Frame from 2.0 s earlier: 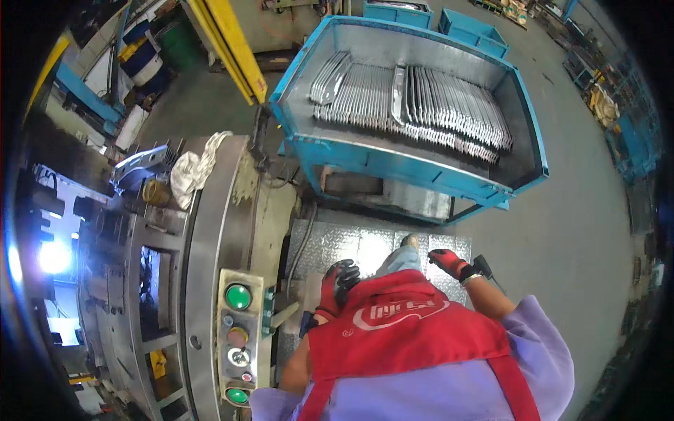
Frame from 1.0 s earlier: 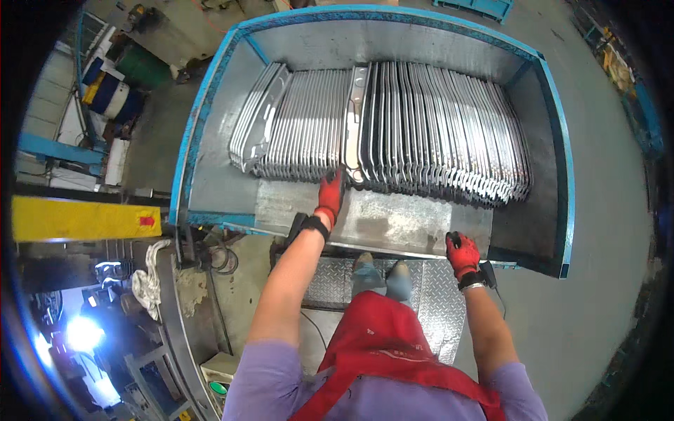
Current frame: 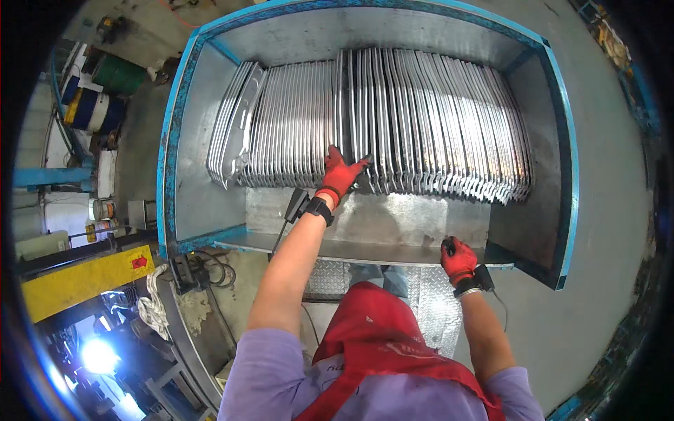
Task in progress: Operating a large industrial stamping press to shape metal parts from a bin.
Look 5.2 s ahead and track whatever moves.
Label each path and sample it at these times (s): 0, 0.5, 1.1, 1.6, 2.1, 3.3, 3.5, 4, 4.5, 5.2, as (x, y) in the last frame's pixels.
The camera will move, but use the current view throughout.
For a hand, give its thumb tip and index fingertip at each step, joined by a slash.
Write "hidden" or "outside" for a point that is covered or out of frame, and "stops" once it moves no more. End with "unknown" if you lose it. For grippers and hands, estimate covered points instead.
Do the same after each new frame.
stack of stamped metal brackets: (353, 112) (357, 114) (351, 114) (345, 126) (333, 226) (223, 410) (215, 404) (206, 382) (191, 376) (191, 376)
left hand: (367, 162)/(330, 145) (380, 168)/(340, 141) (369, 163)/(331, 144) (344, 173)/(315, 153) (302, 265)/(311, 257) outside outside (224, 410)/(225, 410) (222, 411)/(219, 415) (310, 263)/(305, 247)
right hand: (444, 246)/(450, 241) (446, 246)/(452, 240) (444, 247)/(451, 242) (443, 243)/(449, 238) (366, 198)/(349, 190) (210, 385)/(217, 393) (206, 385)/(213, 393) (195, 376)/(211, 384) (223, 353)/(225, 357) (438, 230)/(444, 228)

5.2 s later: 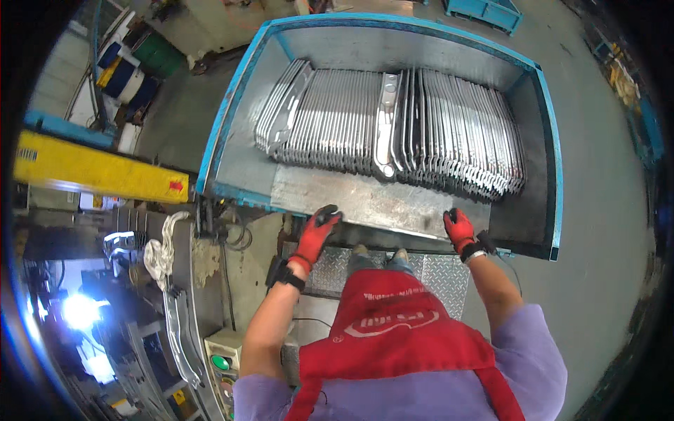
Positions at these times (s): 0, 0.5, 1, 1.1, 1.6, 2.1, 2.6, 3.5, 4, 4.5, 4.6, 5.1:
stack of stamped metal brackets: (398, 121) (398, 112) (418, 105) (416, 105) (407, 109) (403, 113) (376, 165) (285, 364) (207, 405) (176, 365) (177, 360) (179, 367)
left hand: (334, 218)/(330, 208) (384, 145)/(374, 149) (424, 156)/(395, 141) (421, 155)/(389, 137) (403, 153)/(373, 140) (400, 149)/(375, 138) (348, 191)/(354, 193) (300, 385)/(276, 383) outside/(220, 418) (187, 386)/(184, 391) (190, 385)/(188, 390) (178, 416)/outside
right hand: (444, 215)/(449, 216) (449, 228)/(457, 229) (448, 229)/(455, 230) (448, 229)/(455, 230) (448, 227)/(454, 229) (451, 228)/(457, 229) (401, 174)/(390, 171) (299, 300)/(286, 295) (209, 366)/(206, 369) (168, 336)/(188, 345) (170, 330)/(189, 342) (176, 350)/(157, 337)

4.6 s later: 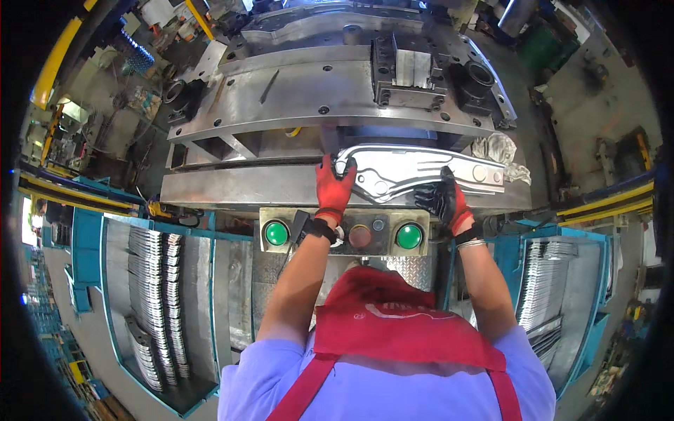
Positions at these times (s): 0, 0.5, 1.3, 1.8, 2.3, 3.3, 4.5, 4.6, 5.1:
stack of stamped metal brackets: (415, 172) (399, 167) stops
thin metal rod tool: (270, 85) (270, 85) (227, 51) (243, 28) hidden hidden hidden hidden hidden
left hand: (355, 170)/(332, 156) (301, 145)/(280, 127) (216, 58)/(209, 52) (237, 28)/(230, 23) (241, 8)/(233, 2) (245, 3)/(243, 2) (252, 23)/(245, 22) (249, 16)/(242, 16) (238, 6)/(228, 7)
right hand: (449, 170)/(421, 182) (421, 168)/(431, 142) (416, 172)/(431, 143) (418, 177)/(436, 149) stops

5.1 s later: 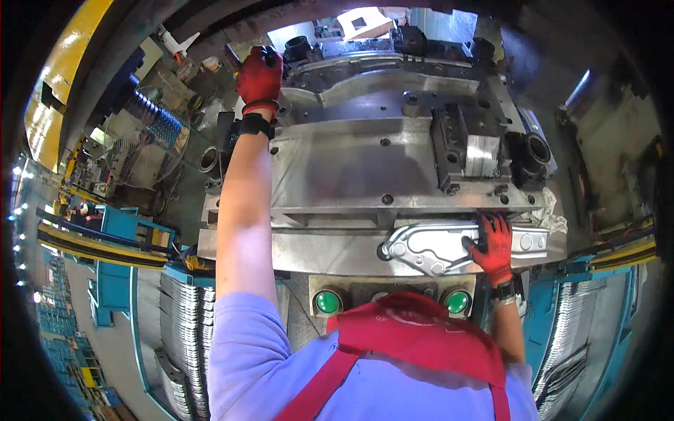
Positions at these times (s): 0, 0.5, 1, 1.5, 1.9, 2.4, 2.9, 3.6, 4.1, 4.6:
stamped metal bracket: hidden (460, 240) (463, 243) (356, 97) (362, 69) (366, 73) (372, 72) stops
left hand: (277, 54)/(265, 54) (311, 185)/(299, 174) (294, 210)/(274, 192) (295, 254)/(285, 235) (289, 256)/(283, 240) (297, 266)/(289, 251) (300, 294)/(293, 289) (325, 303)/(312, 291) stops
right hand: (467, 242)/(484, 216) (478, 269)/(483, 220) (483, 273)/(493, 223) (388, 142)/(389, 64) (389, 88)/(381, 42) (397, 89)/(385, 51) (412, 252)/(405, 208) (447, 303)/(476, 283) (449, 303)/(475, 280) (481, 276)/(494, 244)

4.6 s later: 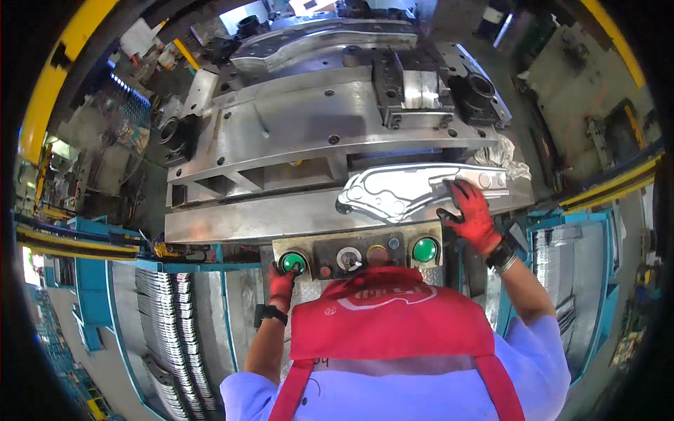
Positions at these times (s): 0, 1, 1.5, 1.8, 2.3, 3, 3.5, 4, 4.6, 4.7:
stamped metal bracket: (321, 41) (321, 41) (328, 28) (287, 42) (253, 225) (272, 217) stops
stamped metal bracket: (423, 186) (429, 108) (378, 134) (408, 135) (457, 140) (310, 51) (305, 38) (304, 41) (294, 39) (294, 39)
left hand: (294, 270)/(278, 259) (264, 100)/(252, 71) (321, 43)/(316, 12) (279, 64)/(262, 21) (247, 253)/(233, 210) (268, 232)/(253, 200) (262, 229)/(250, 208) (260, 234)/(249, 215) (248, 254)/(238, 244) (251, 261)/(241, 252)
right hand: (444, 219)/(452, 184) (405, 110)/(391, 96) (378, 135)/(371, 125) (437, 202)/(426, 184) (477, 223)/(473, 199) (342, 81)/(337, 21) (339, 51)/(331, 17) (343, 46)/(332, 18) (333, 86)/(324, 46) (342, 115)/(331, 72)

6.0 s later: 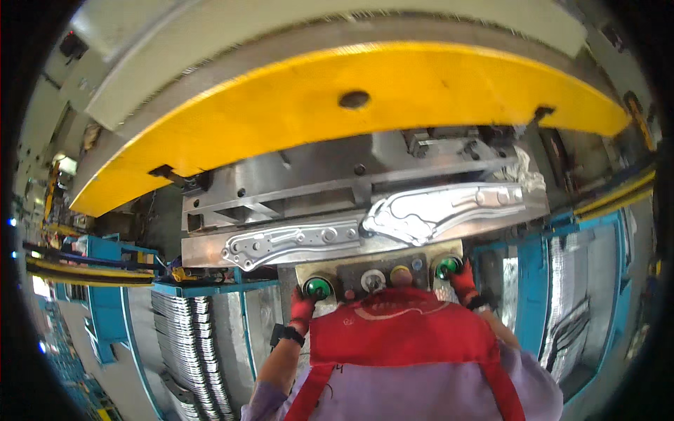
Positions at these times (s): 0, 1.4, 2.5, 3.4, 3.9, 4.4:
stamped metal bracket: (310, 61) (310, 61) (287, 154) (295, 238) (287, 242) (287, 242)
stamped metal bracket: (444, 206) (441, 155) (479, 147) (374, 98) (313, 59) (320, 59)
left hand: (317, 296)/(301, 284) (279, 169)/(267, 138) (266, 188)/(245, 128) (288, 258)/(278, 221) (296, 258)/(286, 237) (291, 263)/(282, 246)
right hand: (444, 272)/(460, 257) (451, 135)/(421, 136) (475, 231)/(464, 218) (425, 158)/(435, 89) (348, 74)/(338, 31) (354, 68)/(340, 38)

